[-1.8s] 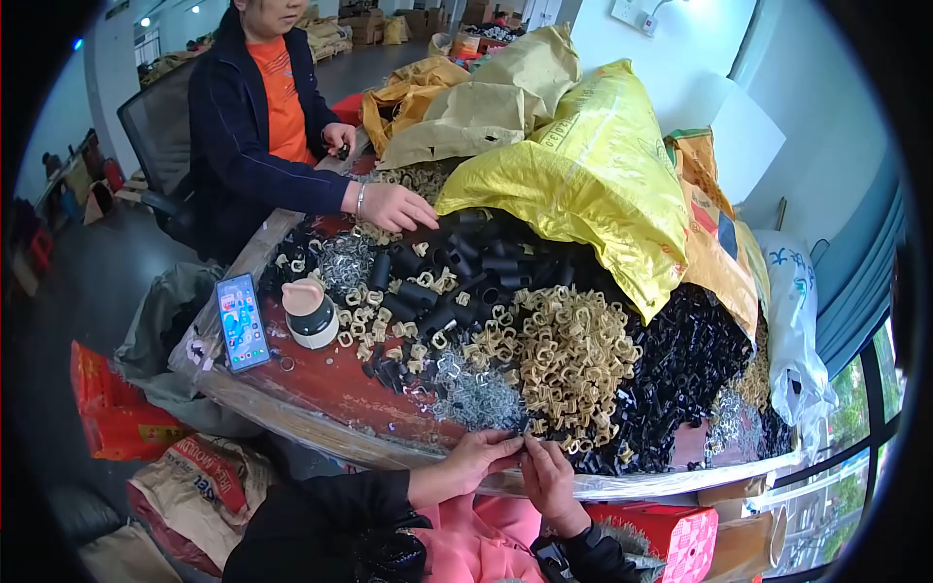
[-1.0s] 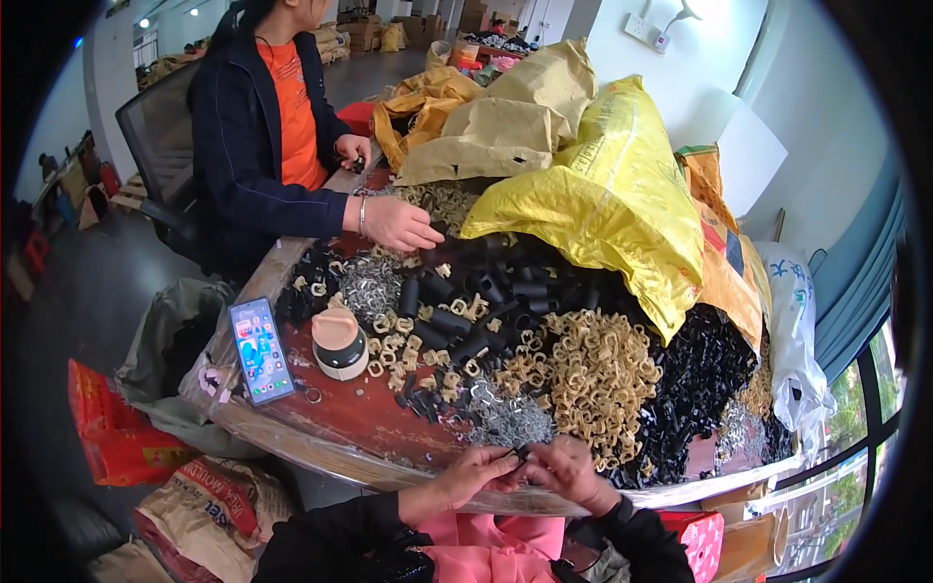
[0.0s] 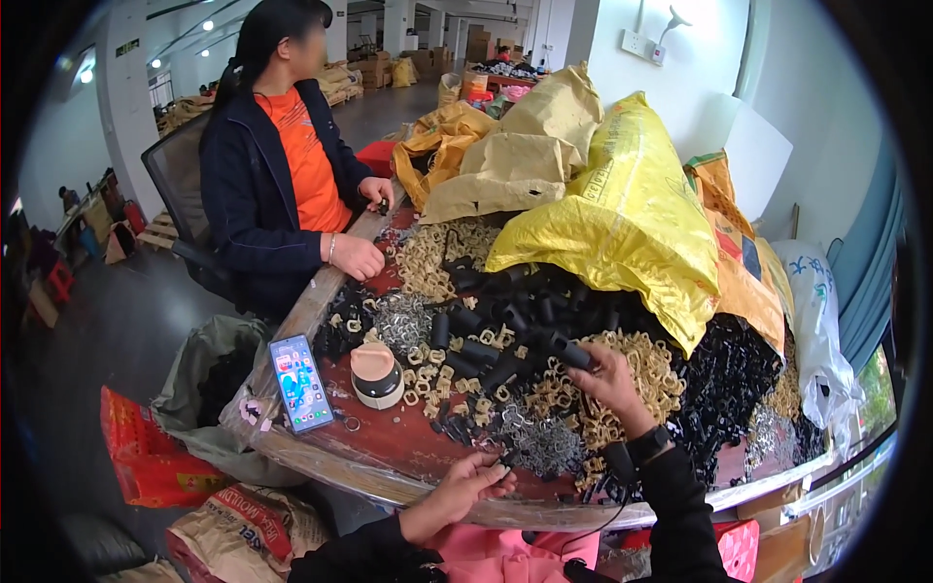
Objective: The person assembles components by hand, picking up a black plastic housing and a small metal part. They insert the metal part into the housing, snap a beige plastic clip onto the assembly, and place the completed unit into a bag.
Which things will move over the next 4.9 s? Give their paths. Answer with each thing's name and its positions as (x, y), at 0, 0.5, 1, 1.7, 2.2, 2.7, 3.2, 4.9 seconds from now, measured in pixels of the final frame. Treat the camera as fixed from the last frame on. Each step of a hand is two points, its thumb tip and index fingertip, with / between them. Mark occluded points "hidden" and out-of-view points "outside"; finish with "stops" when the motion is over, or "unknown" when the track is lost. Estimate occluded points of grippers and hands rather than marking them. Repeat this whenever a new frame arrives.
black cylindrical housing: (570, 353) (565, 490) (573, 489) (570, 503) (567, 504) (566, 502) (564, 498) (593, 503)
black insert with beige clip: (503, 462) (526, 488) (533, 485) (537, 497) (539, 499) (540, 495) (541, 484) (578, 490)
left hand: (499, 468)/(507, 461) (531, 492)/(536, 483) (538, 491)/(542, 482) (542, 500)/(547, 491) (543, 497)/(547, 492) (551, 497)/(552, 489) (551, 501)/(553, 469) (579, 481)/(566, 444)
right hand: (571, 376)/(577, 353) (570, 509)/(563, 482) (570, 507)/(569, 474) (561, 521)/(569, 489) (559, 521)/(565, 492) (555, 516)/(565, 487) (554, 519)/(564, 479) (589, 522)/(580, 475)

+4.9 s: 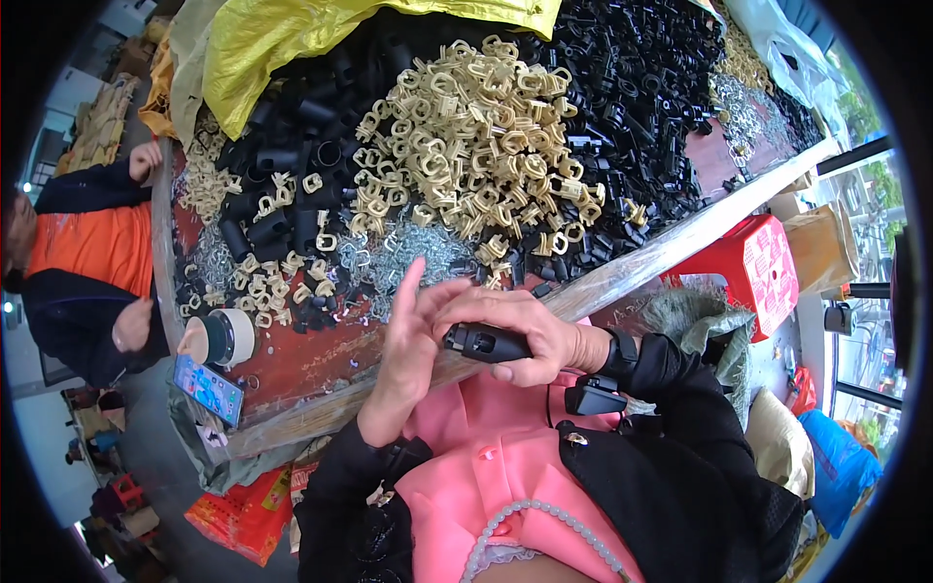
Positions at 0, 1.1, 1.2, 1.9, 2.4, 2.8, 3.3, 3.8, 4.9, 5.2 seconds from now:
black cylindrical housing: (490, 343) (694, 353) hidden hidden hidden hidden hidden hidden hidden hidden
small black plastic insert: hidden hidden hidden hidden hidden (427, 277) (424, 291) (415, 303) (407, 322) (391, 322)
gray-green woven sack: (685, 328) (685, 328) (685, 328) (685, 328) (685, 328) (685, 328) (708, 376) (718, 381) (671, 387) (671, 387)
left hand: (441, 329)/(428, 257) (498, 326)/(500, 285) (512, 323)/(516, 290) (471, 306)/(480, 284) (416, 260)/(442, 258) (417, 280)/(432, 264) (413, 288)/(429, 272) (407, 294)/(425, 275) (430, 327)/(434, 305) (416, 322)/(416, 299)
right hand: (498, 375)/(446, 312) (681, 369)/(677, 347) (690, 359)/(697, 338) (580, 208)/(577, 178) (496, 293)/(476, 270) (685, 391)/(686, 387) (765, 374)/(769, 379) (621, 444)/(612, 435) (649, 394)/(649, 380) (565, 344)/(555, 326)

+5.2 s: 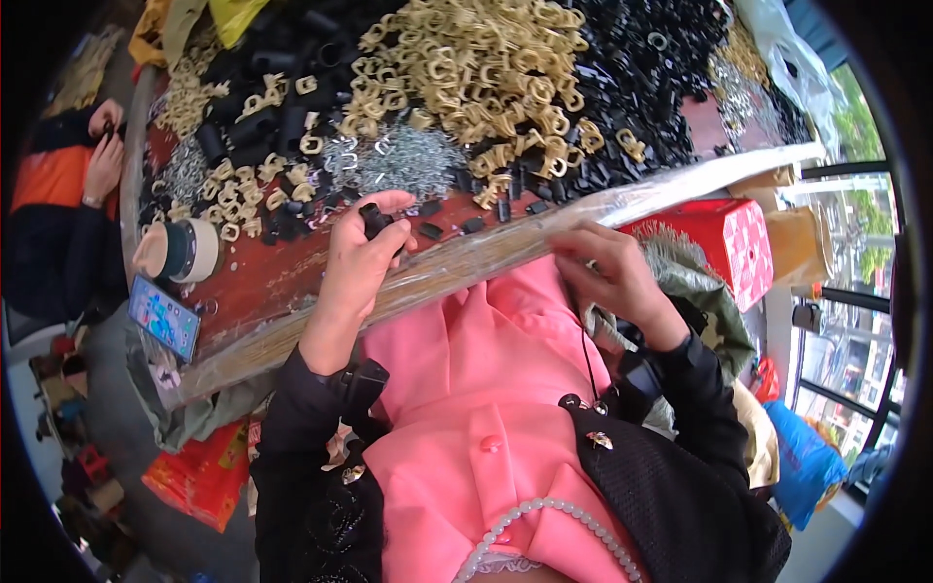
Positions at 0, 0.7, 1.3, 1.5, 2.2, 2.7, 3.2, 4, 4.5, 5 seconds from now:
small black plastic insert: (378, 223) (393, 225) (410, 200) (397, 199) (371, 204) (385, 210) (404, 214) (435, 218) (443, 235) (379, 214)
left hand: (407, 223)/(408, 202) (418, 229)/(413, 213) (432, 194)/(425, 183) (426, 193)/(430, 192) (400, 187)/(407, 209) (415, 194)/(421, 216) (430, 201)/(435, 212) (431, 217)/(452, 215) (449, 241)/(467, 234) (361, 224)/(386, 212)
right hand: (566, 262)/(557, 241) (467, 183)/(468, 177) (440, 185)/(439, 174) (435, 192)/(436, 180) (438, 173)/(424, 168) (433, 214)/(425, 205) (448, 216)/(451, 208) (449, 238)/(445, 230) (457, 254)/(457, 247) (460, 188)/(463, 179)

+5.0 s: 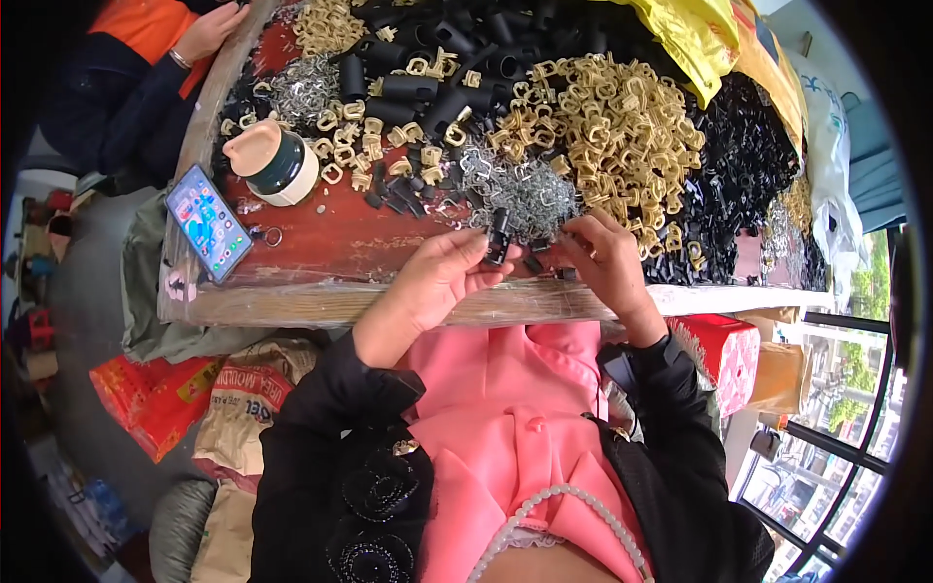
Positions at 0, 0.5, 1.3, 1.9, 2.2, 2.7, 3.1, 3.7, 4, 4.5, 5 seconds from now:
small black plastic insert: (499, 238) (469, 242) (462, 223) (484, 235) (479, 230) (478, 236) (478, 236) (484, 235) (486, 235) (503, 250) (506, 260)
small metal spring: hidden hidden (498, 198) (501, 241) (491, 223) (491, 238) (491, 249) (500, 247) (502, 252) hidden hidden
left hand: (482, 240)/(502, 238) (451, 248)/(471, 246) (441, 231)/(461, 224) (467, 238)/(485, 228) (462, 232)/(479, 225) (461, 246)/(478, 232) (461, 240)/(478, 228) (467, 243)/(481, 234) (471, 245)/(486, 235) (487, 254)/(500, 250) (493, 257)/(506, 255)
right hand: (567, 245)/(572, 238) (558, 226)/(561, 220) (504, 192)/(513, 201) (505, 256)/(513, 253) (507, 260)/(506, 235) (506, 263)/(500, 240) (505, 247)/(509, 244) (506, 248)/(510, 250) (520, 247)/(524, 247) (519, 264)/(521, 259) (522, 268)/(524, 264)

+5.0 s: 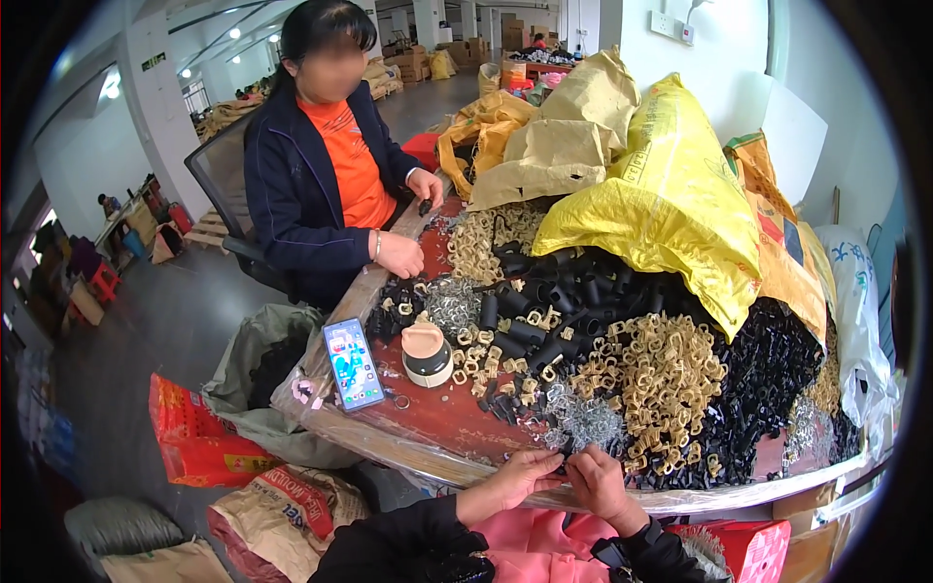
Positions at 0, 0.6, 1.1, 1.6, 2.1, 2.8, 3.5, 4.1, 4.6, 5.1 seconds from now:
small black plastic insert: (564, 459) (560, 454) (565, 453) (567, 453) (588, 454) (586, 454) (587, 464) (587, 467) (590, 474) (579, 462)
beige plastic clip: hidden hidden hidden (642, 454) (599, 462) (595, 463) (591, 465) (593, 465) (596, 471) (582, 455)
left hand: (555, 457)/(565, 457) (555, 454)/(564, 455) (558, 453)/(566, 452) (560, 451)/(569, 450) (579, 456)/(589, 456) (578, 458)/(589, 454) (580, 464)/(587, 463) (581, 466)/(588, 466) (584, 476)/(591, 476) (569, 454)/(575, 457)
right hand: (574, 465)/(576, 462) (606, 477)/(615, 472) (647, 460)/(650, 453) (652, 458)/(653, 454) (598, 471)/(597, 458) (598, 466)/(595, 455) (596, 467)/(594, 464) (599, 465)/(597, 465) (600, 472)/(602, 472) (591, 450)/(590, 455)

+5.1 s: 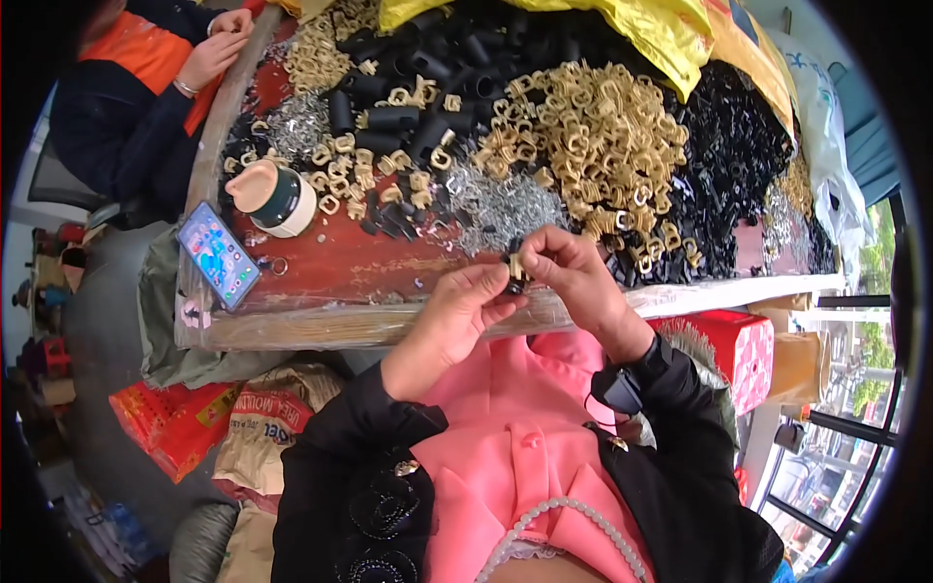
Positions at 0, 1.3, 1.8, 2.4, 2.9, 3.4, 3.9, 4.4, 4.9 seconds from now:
small black plastic insert: (515, 277) (492, 276) (492, 267) (514, 277) (521, 283) (527, 289) (509, 288) stops
beige plastic clip: (516, 267) (493, 267) (494, 268) (517, 279) hidden hidden hidden hidden hidden
left hand: (497, 269)/(508, 269) (482, 269)/(495, 265) (485, 265)/(495, 261) (510, 278)/(516, 271) (511, 281)/(520, 280) (516, 288)/(534, 289) (496, 284)/(511, 275) stops
right hand: (526, 257)/(527, 264) (523, 290)/(536, 279) (535, 279)/(538, 272) (530, 293)/(533, 284) (525, 291)/(535, 276) (519, 310)/(533, 284) (513, 302)/(509, 268) stops

